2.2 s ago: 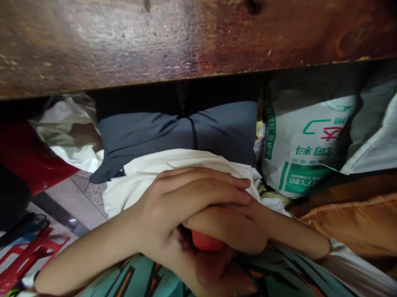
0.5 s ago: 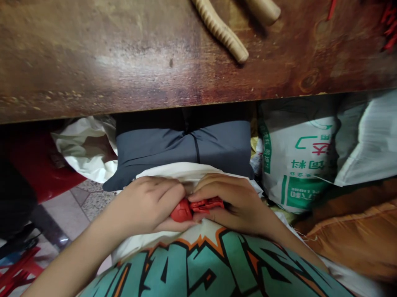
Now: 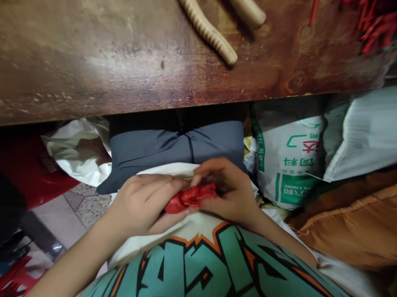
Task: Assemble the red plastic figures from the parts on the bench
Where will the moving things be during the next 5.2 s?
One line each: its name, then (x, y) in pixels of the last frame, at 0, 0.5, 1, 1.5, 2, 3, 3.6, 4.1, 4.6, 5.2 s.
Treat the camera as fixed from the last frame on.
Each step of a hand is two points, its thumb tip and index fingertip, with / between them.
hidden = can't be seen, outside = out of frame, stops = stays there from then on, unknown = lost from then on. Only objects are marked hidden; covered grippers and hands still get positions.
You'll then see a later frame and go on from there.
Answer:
red plastic figure: (189, 199) (194, 184) (190, 180) (160, 205) (160, 191) hidden hidden hidden hidden hidden
left hand: (189, 208)/(186, 194) (166, 179)/(184, 152) (189, 199)/(176, 180) (197, 242)/(176, 160) (191, 198)/(189, 186) unknown
right hand: (186, 204)/(192, 185) (188, 190)/(197, 203) (188, 194)/(182, 175) (143, 231)/(150, 218) (146, 205)/(153, 199) unknown

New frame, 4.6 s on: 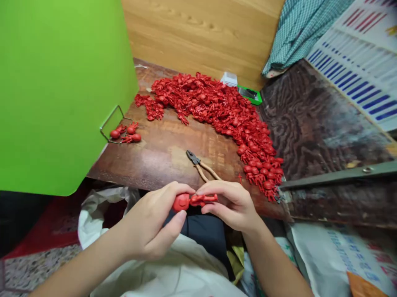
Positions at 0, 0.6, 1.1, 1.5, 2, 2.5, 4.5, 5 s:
left hand: (186, 214)/(198, 198) (189, 199)/(194, 190) (191, 205)/(196, 193) (195, 208)/(200, 198) (190, 213)/(184, 213) (192, 203)/(189, 211) (201, 202)/(201, 219) unknown
right hand: (199, 212)/(196, 195) (206, 194)/(200, 191) (209, 200)/(203, 191) (202, 213)/(207, 202) (194, 210)/(189, 200) (193, 199)/(196, 207) (187, 196)/(188, 210) (187, 198)/(185, 210)

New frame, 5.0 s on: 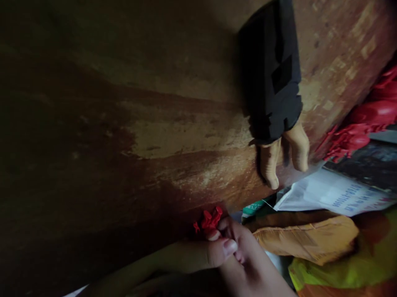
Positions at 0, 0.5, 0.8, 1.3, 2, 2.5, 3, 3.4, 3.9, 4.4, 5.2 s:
red plastic figure: (208, 222) (211, 235) outside hidden hidden hidden hidden hidden hidden hidden hidden
pliers with tan handles: (279, 128) (279, 128) (279, 128) (250, 99) (239, 285) outside outside outside outside outside (283, 219)
right hand: (208, 237)/(199, 239) (209, 233)/(201, 244) (268, 236)/(242, 223) (296, 149)/(272, 149) outside outside outside outside outside outside (297, 266)/(273, 224)

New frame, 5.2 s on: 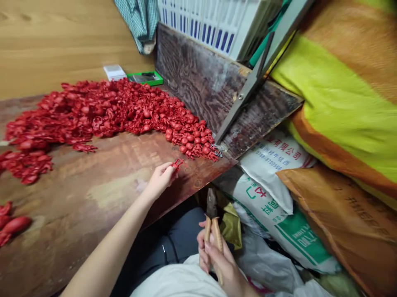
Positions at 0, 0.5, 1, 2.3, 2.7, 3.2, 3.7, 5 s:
red plastic figure: (176, 167) (170, 151) (170, 151) outside outside hidden hidden hidden
pliers with tan handles: (212, 216) (186, 218) hidden (177, 176) (179, 177) (179, 176) (171, 174) (171, 178)
left hand: (175, 168)/(176, 177) (164, 151)/(161, 147) (160, 152)/(158, 147) outside/(91, 278) outside outside (52, 257)/(58, 246) (47, 259)/(1, 269)
right hand: (207, 239)/(201, 223) (190, 242)/(182, 231) unknown

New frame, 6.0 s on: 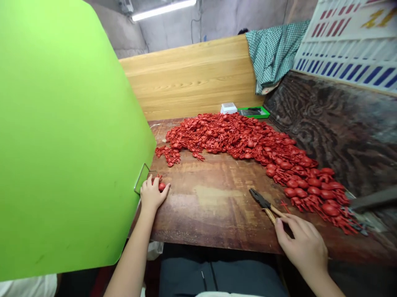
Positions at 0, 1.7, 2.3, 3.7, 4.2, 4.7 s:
pliers with tan handles: (268, 207) (246, 186) stops
red figure half with legs: (198, 155) (197, 158) (175, 191) (167, 191) (171, 191) (175, 188)
right hand: (277, 222)/(279, 222) (197, 165)/(196, 160) (180, 178)/(180, 175) unknown

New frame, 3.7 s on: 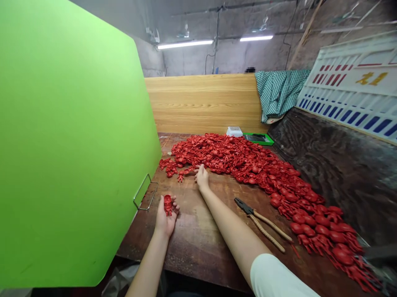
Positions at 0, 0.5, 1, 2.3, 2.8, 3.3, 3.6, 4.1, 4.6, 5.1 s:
red figure half with legs: (168, 205) (173, 205) (178, 202) (210, 184) (227, 168) (247, 149) (236, 151) (247, 144) (251, 143) (249, 146)
red figure half without legs: hidden hidden hidden (302, 138) (271, 148) (267, 143) (262, 140) (255, 140) (255, 141) (253, 145)
left hand: (164, 194)/(169, 196) (170, 194)/(174, 196) (174, 193)/(176, 195) (206, 173)/(206, 175) unknown

